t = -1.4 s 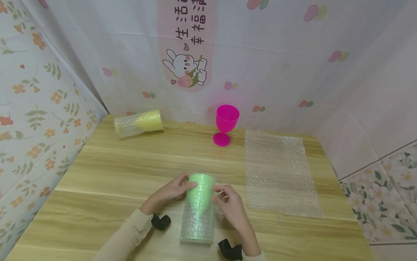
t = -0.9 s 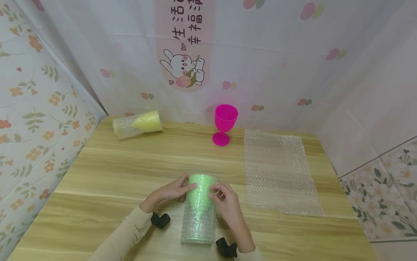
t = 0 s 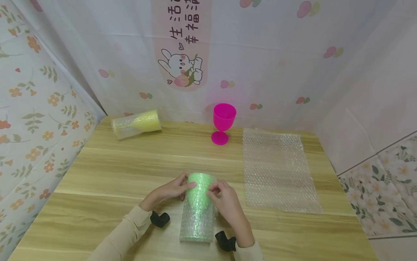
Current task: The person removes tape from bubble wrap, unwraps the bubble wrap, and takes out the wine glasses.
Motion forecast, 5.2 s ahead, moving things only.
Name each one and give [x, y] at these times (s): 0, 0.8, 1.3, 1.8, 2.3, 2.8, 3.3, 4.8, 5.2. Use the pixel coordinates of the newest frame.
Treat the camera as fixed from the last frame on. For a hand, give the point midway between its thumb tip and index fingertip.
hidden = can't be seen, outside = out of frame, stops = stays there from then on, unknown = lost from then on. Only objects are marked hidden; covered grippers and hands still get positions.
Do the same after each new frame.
right hand: [210, 193] [214, 195] [217, 195] [221, 196] [227, 197] [219, 185] [219, 186] [228, 189] [223, 179]

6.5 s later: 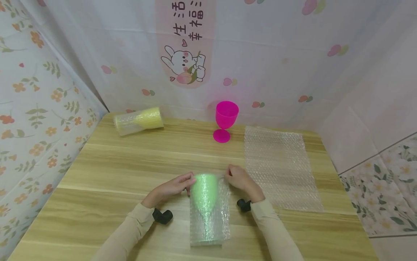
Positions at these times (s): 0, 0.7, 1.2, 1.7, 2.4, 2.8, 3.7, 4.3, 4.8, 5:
green plastic wine glass: [205, 204] [202, 205] [203, 205] [211, 200] [206, 203] [206, 202] [204, 202] [199, 199] [188, 198] [181, 199]
clear bubble wrap sheet: [210, 211] [206, 212] [207, 212] [216, 207] [212, 207] [213, 205] [211, 204] [213, 191] [208, 201] [205, 202]
left hand: [195, 184] [197, 185] [196, 184] [199, 184] [201, 176] [199, 175] [196, 175] [228, 215] [206, 223] [184, 219]
right hand: [229, 177] [228, 172] [220, 172] [225, 169] [223, 164] [221, 162] [219, 209] [216, 204] stops

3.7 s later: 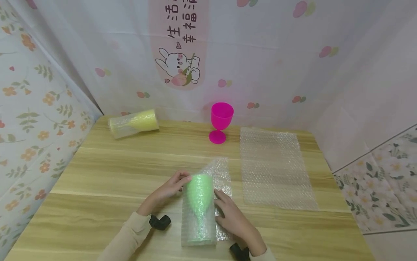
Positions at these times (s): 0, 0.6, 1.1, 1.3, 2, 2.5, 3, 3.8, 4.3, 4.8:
green plastic wine glass: [200, 204] [195, 200] [184, 200] [176, 201] [163, 208] stops
clear bubble wrap sheet: [208, 205] [209, 192] [205, 202] [201, 203] [187, 211] [187, 206] [184, 199] stops
left hand: [192, 176] [224, 216] [203, 225] [180, 221] [150, 194] [152, 187] [152, 184] [150, 185] [151, 181] [149, 180]
right hand: [215, 210] [212, 205] [211, 206] [212, 205] [216, 196] [222, 183] [223, 182] [218, 185] [218, 185] [188, 217]

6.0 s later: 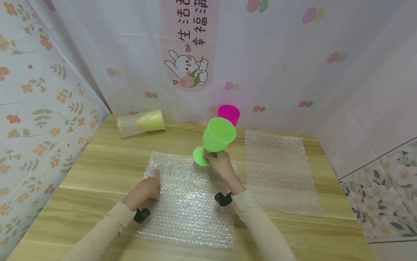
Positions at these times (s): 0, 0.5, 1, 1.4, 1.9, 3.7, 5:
green plastic wine glass: [214, 142] [213, 140] [206, 136] [207, 132] [205, 123] stops
clear bubble wrap sheet: [189, 199] [188, 198] [188, 198] [188, 198] [187, 198] [193, 183] [283, 160]
left hand: [158, 183] [159, 182] [157, 181] [155, 181] [161, 183] [177, 236] [248, 191]
right hand: [207, 153] [211, 148] [205, 160] [199, 161] [199, 152] [246, 174] [336, 202]

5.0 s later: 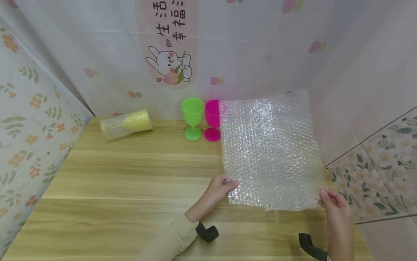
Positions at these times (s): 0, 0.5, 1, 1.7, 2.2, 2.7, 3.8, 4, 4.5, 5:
clear bubble wrap sheet: [271, 153] [273, 158] [272, 161] stops
bubble-wrapped yellow wine glass: [126, 125] [126, 125] [126, 125] [126, 125] [126, 125] [126, 125] [134, 128] [135, 132] [152, 152] [183, 177]
left hand: [238, 186] [248, 182] [250, 182] [249, 184] [220, 168] [127, 148] [120, 145] [120, 150] [141, 174] [160, 197]
right hand: [324, 191] [318, 194] [318, 192] [317, 189] [239, 184] [219, 185] [217, 190] [217, 190] [214, 186] [217, 178]

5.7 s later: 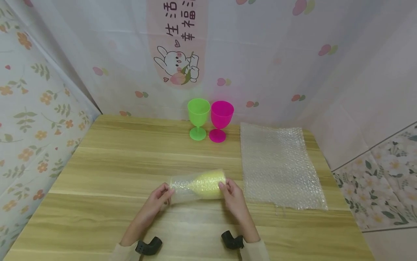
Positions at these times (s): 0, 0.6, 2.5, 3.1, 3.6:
bubble-wrapped yellow wine glass: [198, 186] [198, 186] [198, 190] [199, 191] [203, 202]
left hand: [174, 193] [173, 194] [180, 213] [195, 170] [200, 182]
right hand: [221, 184] [218, 184] [215, 177] [210, 175] [213, 185]

